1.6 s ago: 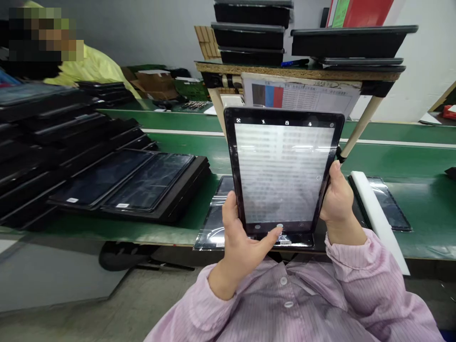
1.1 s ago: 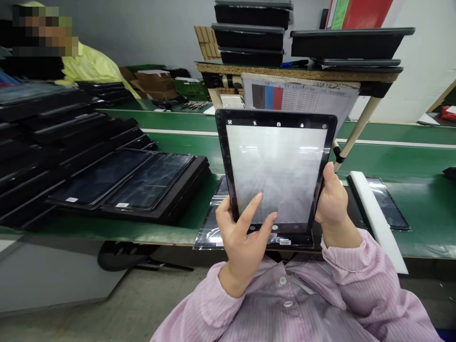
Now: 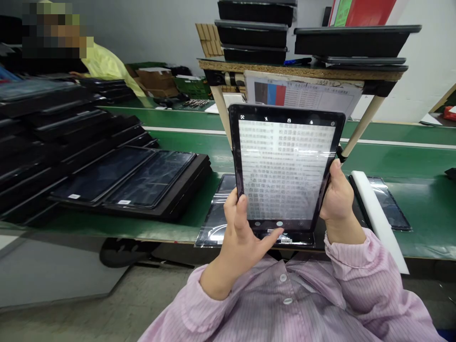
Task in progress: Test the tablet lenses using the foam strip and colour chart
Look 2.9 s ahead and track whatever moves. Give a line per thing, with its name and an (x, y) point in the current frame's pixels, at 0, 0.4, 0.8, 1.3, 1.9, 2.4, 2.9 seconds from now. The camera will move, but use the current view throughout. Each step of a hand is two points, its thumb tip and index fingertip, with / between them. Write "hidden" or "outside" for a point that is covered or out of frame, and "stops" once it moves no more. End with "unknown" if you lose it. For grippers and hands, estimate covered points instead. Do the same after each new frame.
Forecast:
black tablet: (284, 171) (282, 176) (303, 194) (340, 217) (335, 209) stops
left hand: (277, 226)/(242, 200) (231, 206)/(227, 182) (265, 200)/(261, 187) (321, 216)/(316, 198) (281, 211)/(287, 203) (236, 205)/(236, 200) (224, 211)/(226, 206)
right hand: (335, 155)/(305, 150) (338, 154)/(306, 150) (372, 182)/(359, 147) (376, 183)/(353, 178) (342, 212)/(328, 208) (345, 219)/(330, 201) (306, 215)/(298, 211)

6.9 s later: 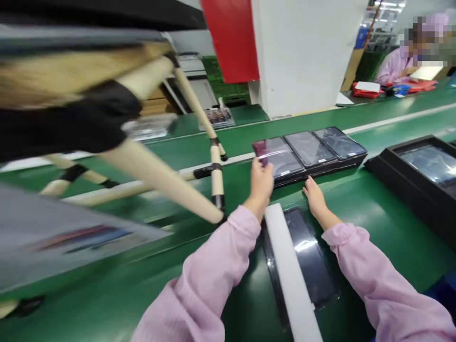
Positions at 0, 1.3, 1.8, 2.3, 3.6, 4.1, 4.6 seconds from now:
black tablet: (341, 143) (362, 141) stops
black tray with three tablets: (310, 155) (326, 157) stops
black tablet in plastic film: (301, 261) (290, 266) (305, 199) (321, 148) hidden hidden (348, 144)
left hand: (277, 163)/(272, 157) (271, 284)/(269, 268) (255, 248)/(254, 243) (254, 275)/(261, 280) unknown
right hand: (309, 176)/(306, 170) (310, 263)/(320, 258) (327, 215)/(329, 216) (325, 153)/(331, 152) unknown

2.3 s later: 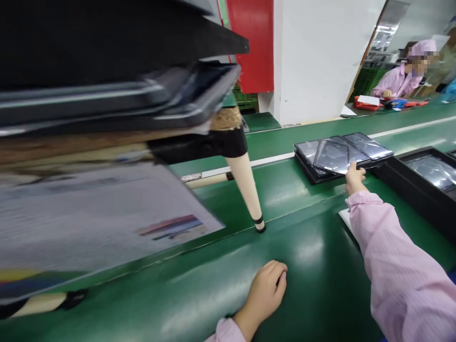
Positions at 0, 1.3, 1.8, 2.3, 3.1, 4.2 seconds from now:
black tablet in plastic film: (335, 157) hidden hidden (365, 173) stops
black tablet: hidden outside outside (273, 323) (247, 331) (247, 331)

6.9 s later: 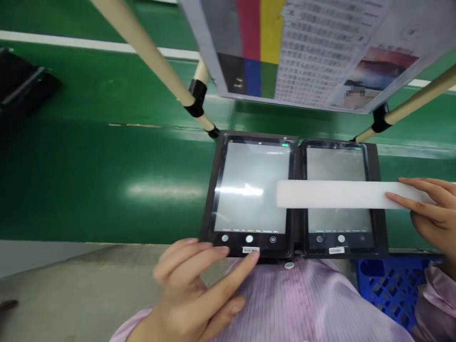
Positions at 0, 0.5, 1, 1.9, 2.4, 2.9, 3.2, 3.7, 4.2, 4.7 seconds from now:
white foam strip: (356, 195) (347, 195) (356, 196) (413, 233) stops
black tablet: (253, 196) (253, 196) (253, 196) (238, 180) (245, 187) (281, 154) (284, 155) (292, 141) (264, 192) (258, 204)
left hand: (239, 286)/(263, 255) (330, 262)/(345, 249) (266, 258)/(304, 251) (221, 223)/(187, 180) (202, 230)/(206, 192) (240, 247)/(192, 179) (268, 220)/(191, 191) (273, 222)/(196, 190) (191, 233)/(189, 186) (196, 244)/(192, 203)
right hand: (406, 202)/(381, 197) (401, 192)/(368, 191) (406, 214)/(391, 202) (394, 264)/(369, 240) (307, 225)/(302, 186) (389, 198)/(309, 180) (370, 193)/(316, 182) unknown

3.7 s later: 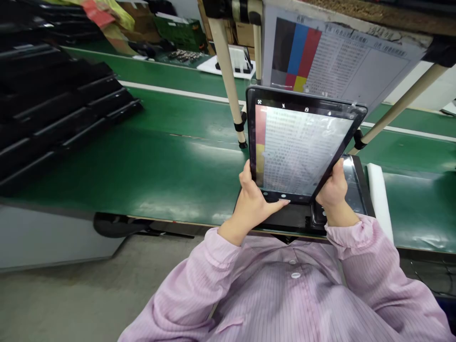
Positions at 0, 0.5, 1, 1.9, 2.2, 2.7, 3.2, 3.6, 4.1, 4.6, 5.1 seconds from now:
black tablet: (301, 147) (289, 168) (283, 179) stops
black tablet: (349, 190) (349, 190) (349, 190) (346, 192) (362, 192) (312, 152) (306, 149) (305, 149) (298, 155) (324, 181) (337, 194)
left hand: (287, 200)/(247, 160) (246, 179)/(243, 158) (246, 188)/(241, 170) (338, 224)/(333, 196) (338, 208)/(318, 174) (300, 207)/(252, 157) (298, 204)/(246, 159) (302, 207)/(247, 159) (268, 190)/(246, 157) (288, 185)/(271, 161) (305, 179)/(296, 160)

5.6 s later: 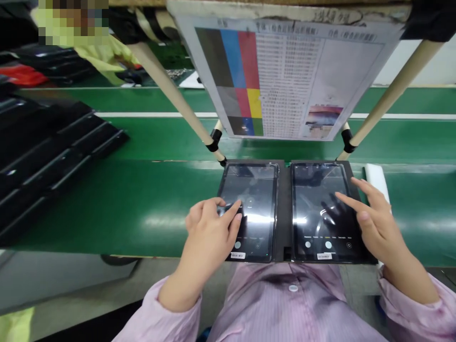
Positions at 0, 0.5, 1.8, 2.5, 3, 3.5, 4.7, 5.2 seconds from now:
white foam strip: (378, 185) (378, 185) (378, 185) (378, 185) (378, 185) (378, 185) (381, 224) hidden
black tablet: (249, 211) (249, 211) (368, 220) (415, 204) (442, 194) stops
black tablet: (326, 211) (326, 211) outside outside outside outside outside hidden
black foam tray: (285, 211) (285, 211) (407, 261) (433, 238) (449, 224) stops
left hand: (233, 214)/(238, 203) (245, 223)/(253, 212) (369, 258)/(376, 201) (291, 243)/(302, 235) (282, 173)/(277, 169) (278, 175)/(278, 163) (224, 234)/(235, 217) (288, 248)/(298, 236)
right hand: (356, 212)/(335, 197) (356, 217)/(339, 209) outside unknown

